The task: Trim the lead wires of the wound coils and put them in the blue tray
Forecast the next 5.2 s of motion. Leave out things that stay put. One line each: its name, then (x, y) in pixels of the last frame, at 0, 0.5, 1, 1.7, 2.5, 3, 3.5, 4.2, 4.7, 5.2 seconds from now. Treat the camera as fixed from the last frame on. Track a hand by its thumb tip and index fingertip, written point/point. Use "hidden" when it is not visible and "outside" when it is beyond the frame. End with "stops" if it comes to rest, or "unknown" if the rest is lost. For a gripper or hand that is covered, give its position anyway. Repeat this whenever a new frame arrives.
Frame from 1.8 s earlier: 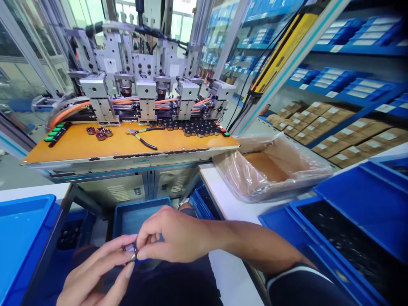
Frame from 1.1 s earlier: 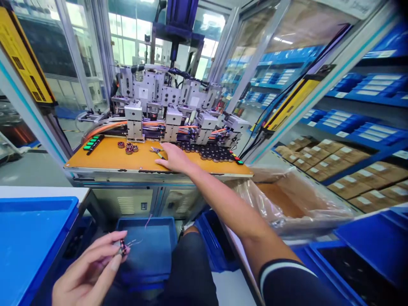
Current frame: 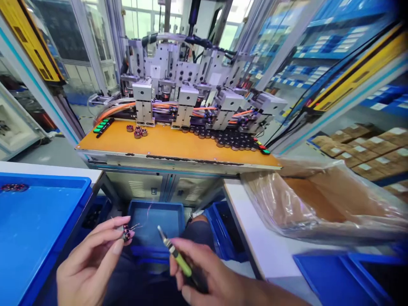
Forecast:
yellow and black wire cutters: (181, 261) (165, 268) (163, 267) (174, 259) (170, 276) (168, 274) (180, 253) (181, 140) (169, 138) (170, 138)
wound copper coil: (125, 233) (132, 237) (131, 239) (131, 241) (136, 248) (137, 247) (134, 241) (51, 233) (13, 229) (25, 192)
left hand: (118, 242)/(123, 238) (127, 248)/(130, 243) (126, 250)/(131, 244) (126, 253)/(132, 249) (124, 260)/(118, 245) (124, 259)/(120, 245) (130, 251)/(138, 239) unknown
right hand: (184, 287)/(165, 241) outside/(145, 254) outside/(155, 290) (175, 293)/(154, 250) outside/(163, 298) outside/(173, 304) (179, 288)/(162, 260) (183, 155)/(179, 138) (170, 143)/(173, 137) (171, 141)/(173, 137)

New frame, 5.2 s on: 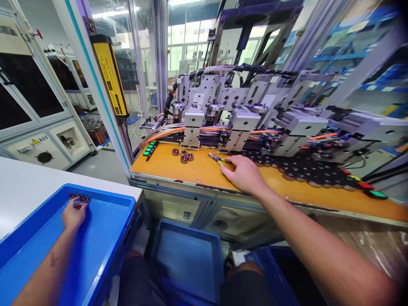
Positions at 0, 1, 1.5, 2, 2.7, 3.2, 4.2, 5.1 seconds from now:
yellow and black wire cutters: (220, 162) (226, 162) (229, 163) stops
wound copper coil: (84, 200) (94, 207) (109, 219) (109, 219) hidden hidden hidden hidden
wound copper coil: (184, 158) (180, 149) (189, 228) (214, 300) outside outside hidden outside
left hand: (88, 199)/(83, 198) (188, 147)/(182, 141) (195, 234)/(169, 199) outside/(195, 264) outside/(205, 287) outside unknown

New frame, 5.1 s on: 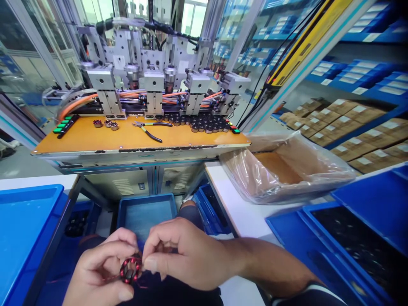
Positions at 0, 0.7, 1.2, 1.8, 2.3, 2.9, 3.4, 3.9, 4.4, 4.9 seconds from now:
wound copper coil: (131, 269) (128, 276) (129, 271) (135, 251) (141, 262) (147, 250) (139, 238) (143, 235) (137, 236) (136, 241)
left hand: (135, 287)/(131, 254) (124, 300)/(134, 270) (127, 293)/(136, 267) unknown
right hand: (142, 269)/(148, 271) (147, 273)/(142, 257) (142, 276)/(141, 270) (147, 257)/(145, 255) (152, 265)/(150, 261) (156, 245)/(152, 246) (157, 231)/(154, 237) (157, 236)/(156, 241) (147, 240)/(154, 248) (136, 263)/(134, 241)

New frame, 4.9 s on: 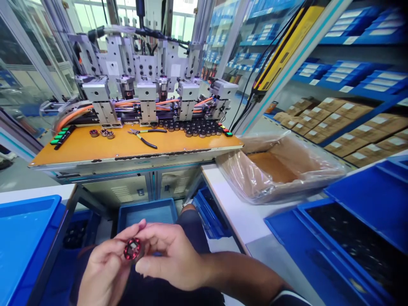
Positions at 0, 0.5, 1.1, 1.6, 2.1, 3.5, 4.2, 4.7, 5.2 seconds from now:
yellow and black wire cutters: (142, 136) (142, 136) (142, 136) (142, 136) (136, 136) (148, 264) (145, 265) (148, 257) (154, 265)
wound copper coil: (133, 249) (138, 243) (135, 246) (129, 252) (102, 252) (114, 239) (112, 243) (113, 242) (117, 250)
left hand: (122, 244)/(123, 238) (141, 257)/(137, 236) (133, 256)/(134, 244) (127, 270)/(132, 257) (102, 264)/(103, 257) (110, 256)/(113, 247) (110, 259)/(112, 251) (109, 257)/(112, 252) (109, 266)/(89, 263)
right hand: (132, 271)/(131, 248) (149, 248)/(140, 242) (151, 240)/(153, 247) (136, 254)/(148, 261) (131, 145)/(137, 134) (166, 297)/(132, 275) (162, 300)/(142, 289) (163, 289)/(151, 280) outside/(135, 269)

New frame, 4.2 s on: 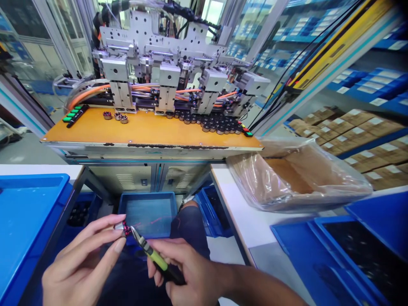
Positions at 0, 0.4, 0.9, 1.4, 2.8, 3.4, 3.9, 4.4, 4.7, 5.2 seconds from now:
yellow and black wire cutters: (155, 256) (157, 248) (166, 258) (157, 262) (156, 122) (154, 126) (153, 124) (153, 119) (154, 121) (158, 125)
wound copper coil: (122, 229) (123, 228) (126, 236) (125, 239) (5, 278) outside outside outside outside outside
wound copper coil: (108, 115) (108, 115) (108, 115) (108, 115) (108, 115) (108, 115) (108, 115) (108, 115) (90, 111) (94, 221)
left hand: (118, 244)/(122, 237) (118, 242)/(122, 238) (115, 251)/(98, 246) (116, 256)/(101, 250) outside/(4, 267) (6, 197)/outside outside (100, 109)/(93, 104) (94, 101)/(87, 97) (112, 226)/(83, 188)
right hand: (169, 292)/(150, 278) (170, 282)/(159, 271) (173, 305)/(144, 258) outside/(137, 268) (157, 131)/(159, 119) (156, 131)/(158, 124) (154, 128)/(158, 125) (153, 126)/(155, 119) unknown

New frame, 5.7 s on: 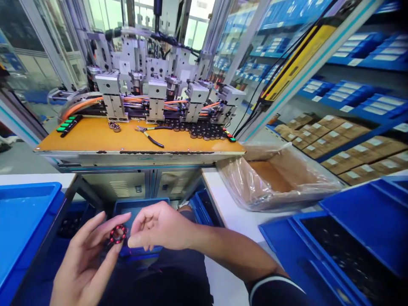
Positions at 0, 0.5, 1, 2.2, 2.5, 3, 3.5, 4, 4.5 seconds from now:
wound copper coil: (118, 235) (118, 239) (120, 236) (121, 231) (124, 235) (124, 250) (130, 261) (130, 262) (130, 266)
left hand: (121, 246)/(103, 216) (119, 247)/(102, 213) (119, 239)/(108, 215) (119, 243)/(123, 217) (128, 241)/(123, 223) (126, 255)/(126, 234) (132, 267)/(133, 245) (132, 267)/(133, 244) (128, 271)/(130, 252)
right hand: (125, 251)/(133, 236) (132, 248)/(142, 248) (141, 259)/(146, 230) (131, 230)/(136, 235) (129, 247)/(141, 234) (140, 240)/(148, 235) (135, 249)/(133, 240) (140, 250)/(141, 258) (141, 256)/(144, 264)

